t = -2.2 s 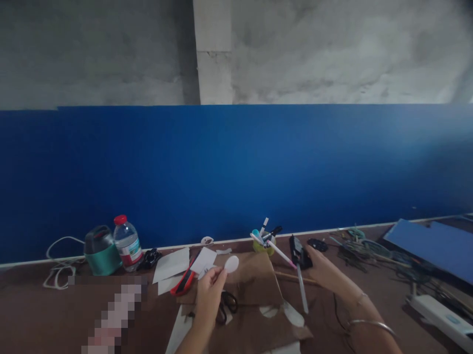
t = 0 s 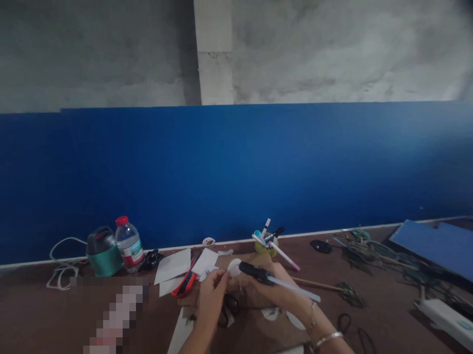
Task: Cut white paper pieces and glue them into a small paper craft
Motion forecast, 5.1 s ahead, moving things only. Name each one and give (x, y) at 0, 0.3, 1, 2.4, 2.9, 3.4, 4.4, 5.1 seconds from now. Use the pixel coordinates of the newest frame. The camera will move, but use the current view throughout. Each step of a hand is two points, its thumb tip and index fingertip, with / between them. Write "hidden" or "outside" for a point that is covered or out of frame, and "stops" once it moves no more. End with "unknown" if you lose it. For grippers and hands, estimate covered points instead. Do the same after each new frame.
black hot glue gun: (256, 274) (257, 275) (256, 274) (256, 273) (257, 275) (257, 277) (309, 288) (308, 288)

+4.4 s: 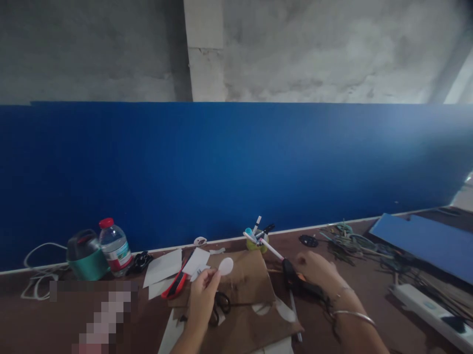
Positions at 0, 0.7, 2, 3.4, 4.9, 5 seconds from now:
left hand: (222, 270)/(221, 277) (221, 270)/(221, 277) (223, 273)/(223, 278) (214, 267)/(214, 267) (224, 273)/(224, 276) (224, 273)/(224, 276)
right hand: (293, 262)/(288, 268) (249, 286)/(244, 285) (238, 272)/(232, 269) (251, 282)/(243, 282) (241, 268)/(237, 273) (241, 268)/(237, 274)

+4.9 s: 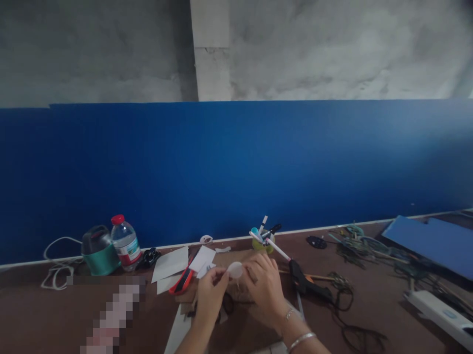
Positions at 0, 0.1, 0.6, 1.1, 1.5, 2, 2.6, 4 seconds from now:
black hot glue gun: (303, 282) (303, 282) (303, 282) (303, 282) (303, 282) (303, 282) (303, 282) (305, 260)
right hand: (247, 267)/(243, 272) (247, 267)/(243, 273) (246, 269)/(241, 275) (243, 270)/(240, 276) (243, 270)/(239, 275) (243, 265)/(241, 262) (240, 267)/(238, 269) (314, 271)/(308, 260)

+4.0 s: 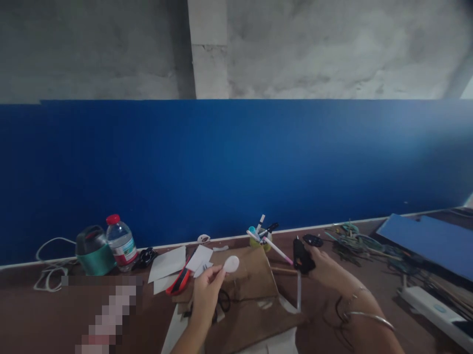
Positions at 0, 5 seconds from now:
black hot glue gun: (302, 258) (294, 280)
right hand: (311, 269)/(304, 258) (249, 294)/(244, 293)

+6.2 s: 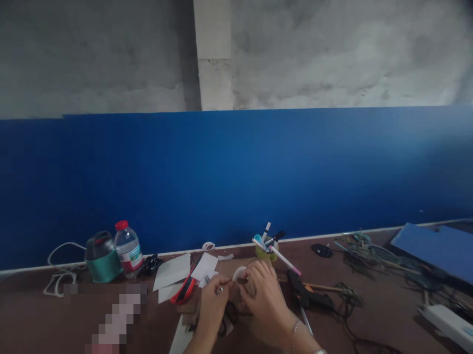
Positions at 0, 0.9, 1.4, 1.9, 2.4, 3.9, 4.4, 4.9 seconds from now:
white oval paper craft: (239, 273) (240, 274) (239, 273) (244, 277) (245, 277) (244, 283) stops
right hand: (246, 284)/(245, 283) (245, 285)/(242, 284) (245, 277)/(247, 265) (237, 283)/(241, 283) (237, 284)/(241, 287) (233, 293)/(240, 297) (236, 287)/(238, 293) (236, 290)/(236, 293)

